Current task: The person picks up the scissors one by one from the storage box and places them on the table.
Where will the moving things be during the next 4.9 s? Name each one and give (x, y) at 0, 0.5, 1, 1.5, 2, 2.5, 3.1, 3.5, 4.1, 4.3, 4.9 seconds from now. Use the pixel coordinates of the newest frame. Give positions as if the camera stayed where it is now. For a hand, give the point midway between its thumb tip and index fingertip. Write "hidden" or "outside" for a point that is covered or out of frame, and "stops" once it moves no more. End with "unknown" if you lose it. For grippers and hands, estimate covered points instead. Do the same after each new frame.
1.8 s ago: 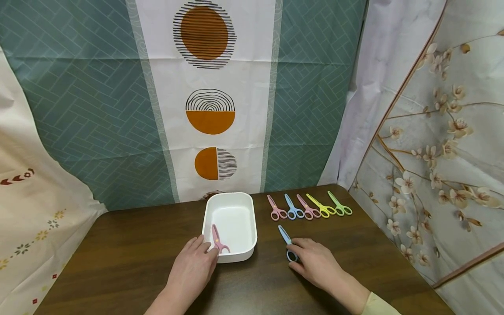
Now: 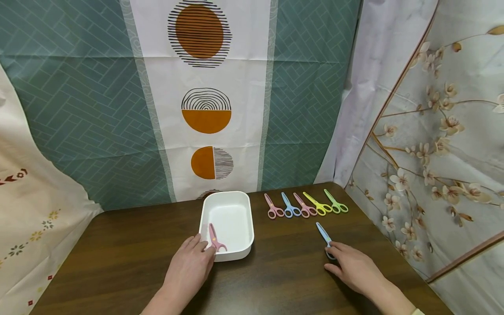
light blue scissors: (328, 240) (341, 235) stops
right hand: (323, 260) (335, 254) (336, 251) (336, 250) (328, 238) (300, 230) (266, 230) (243, 232) (224, 235) (221, 237) (215, 244)

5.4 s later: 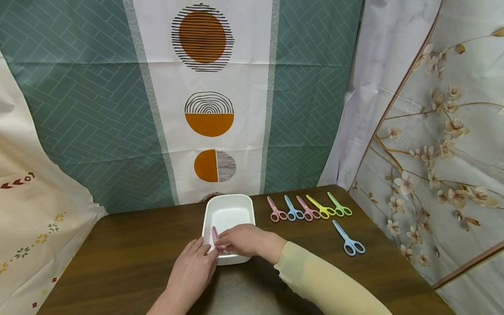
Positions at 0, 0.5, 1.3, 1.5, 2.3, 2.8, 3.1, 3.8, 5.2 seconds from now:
pink scissors: (217, 242) (216, 241) (215, 241) (215, 240) (226, 237) (229, 234) (228, 234) (228, 233) (239, 217)
right hand: (217, 249) (218, 253) (217, 251) (215, 252) (228, 247) (232, 248) (231, 248) (231, 248) (238, 231)

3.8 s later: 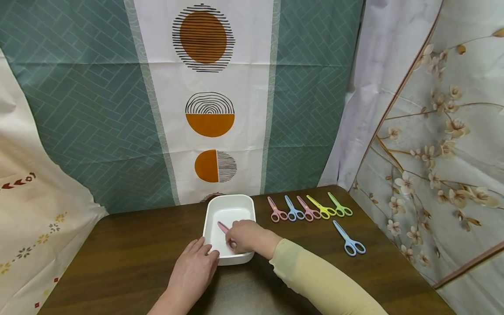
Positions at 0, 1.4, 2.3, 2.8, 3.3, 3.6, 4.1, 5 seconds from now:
pink scissors: (228, 234) (240, 217) (265, 217) (283, 223) (303, 233) (306, 235) (309, 241) (310, 242)
right hand: (232, 248) (238, 231) (264, 232) (283, 240) (300, 248) (304, 250) (309, 256) (309, 257)

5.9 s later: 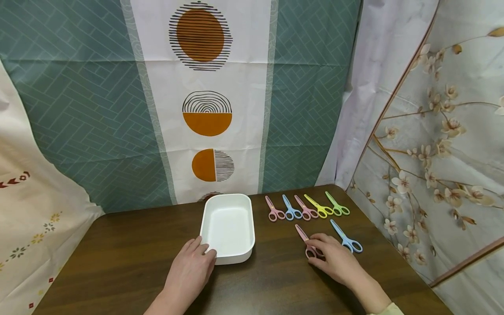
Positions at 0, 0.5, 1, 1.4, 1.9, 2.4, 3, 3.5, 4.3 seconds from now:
pink scissors: (307, 242) (308, 241) (308, 241) (314, 241) (324, 240) (329, 240) stops
right hand: (305, 252) (306, 260) (307, 263) (311, 263) (317, 261) (321, 259) (323, 257) (342, 247) (336, 248)

